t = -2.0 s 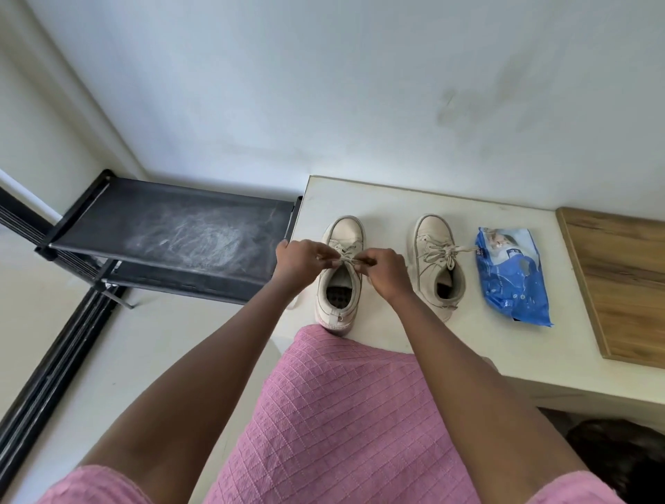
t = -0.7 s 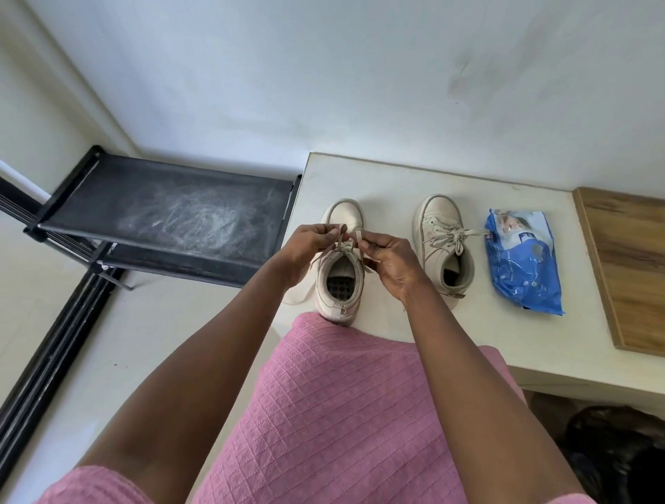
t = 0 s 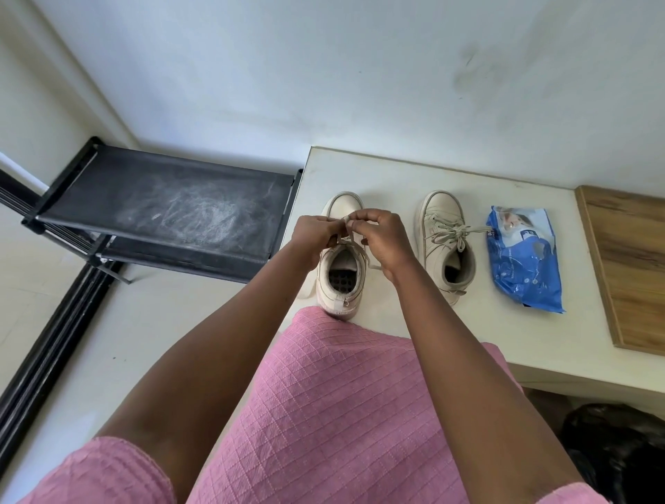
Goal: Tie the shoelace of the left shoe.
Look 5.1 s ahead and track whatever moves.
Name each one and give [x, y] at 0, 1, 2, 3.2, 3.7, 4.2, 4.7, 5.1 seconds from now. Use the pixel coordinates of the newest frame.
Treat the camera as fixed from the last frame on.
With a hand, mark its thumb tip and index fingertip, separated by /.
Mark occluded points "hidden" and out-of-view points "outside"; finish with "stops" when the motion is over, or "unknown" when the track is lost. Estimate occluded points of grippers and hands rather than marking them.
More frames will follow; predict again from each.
left hand: [347, 227]/[347, 231] [349, 222]/[351, 227] [343, 233]/[330, 226] [337, 244]/[337, 239] [337, 255]/[342, 246] [334, 237]/[331, 236] [339, 213]/[345, 226] [338, 224]/[347, 220]
right hand: [351, 225]/[346, 221] [370, 219]/[365, 223] [360, 235]/[354, 237] [367, 235]/[355, 236] [363, 234]/[348, 232] [355, 247]/[359, 244] [368, 234]/[363, 229] [351, 232]/[355, 221]

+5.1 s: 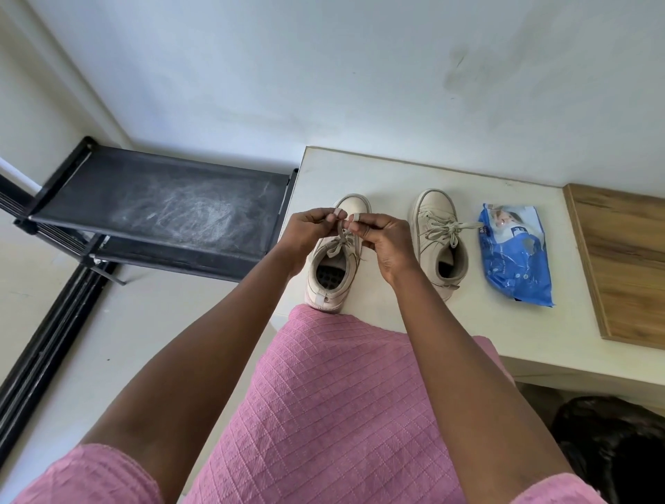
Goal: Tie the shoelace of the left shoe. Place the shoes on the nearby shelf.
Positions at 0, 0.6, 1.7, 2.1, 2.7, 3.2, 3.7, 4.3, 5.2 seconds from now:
cream lace-up sneaker: [439, 242] [439, 242] [439, 242] [439, 242] [439, 242] [439, 242] [439, 242] [439, 242] [457, 270]
left hand: [334, 222]/[343, 217] [340, 214]/[338, 227] [338, 228]/[335, 209] [339, 228]/[341, 221] [322, 233]/[336, 228] [332, 230]/[334, 224] [310, 231]/[324, 225] [306, 239]/[318, 235] [338, 307]/[328, 291]
right hand: [346, 229]/[351, 218] [337, 218]/[340, 212] [354, 239]/[347, 232] [348, 238]/[349, 230] [351, 245]/[349, 234] [352, 240]/[347, 226] [362, 240]/[361, 234] [360, 258]/[371, 245] [423, 288]/[436, 276]

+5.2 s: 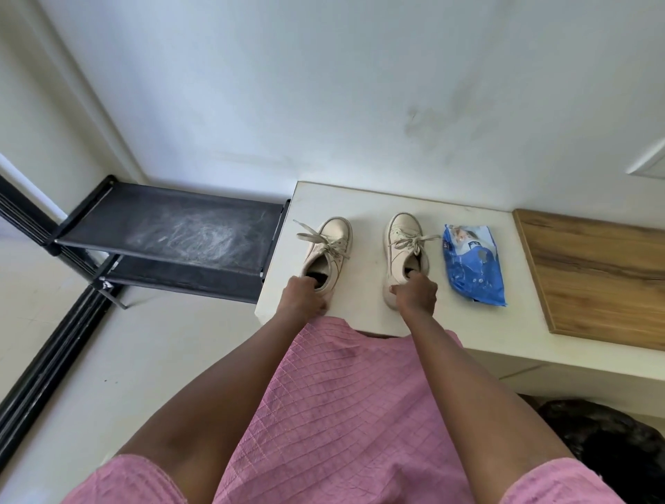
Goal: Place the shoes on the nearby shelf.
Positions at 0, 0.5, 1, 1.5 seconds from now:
cream lace-up sneaker: [326, 260] [313, 234] [198, 217] [172, 214]
cream lace-up sneaker: [406, 257] [352, 229] [210, 198] [184, 192]
left hand: [323, 307]/[315, 294] [304, 276]/[303, 280] [203, 250]/[197, 256] [170, 245]/[166, 244]
right hand: [394, 289]/[405, 280] [345, 273]/[346, 274] [230, 246]/[231, 250] [198, 241]/[197, 243]

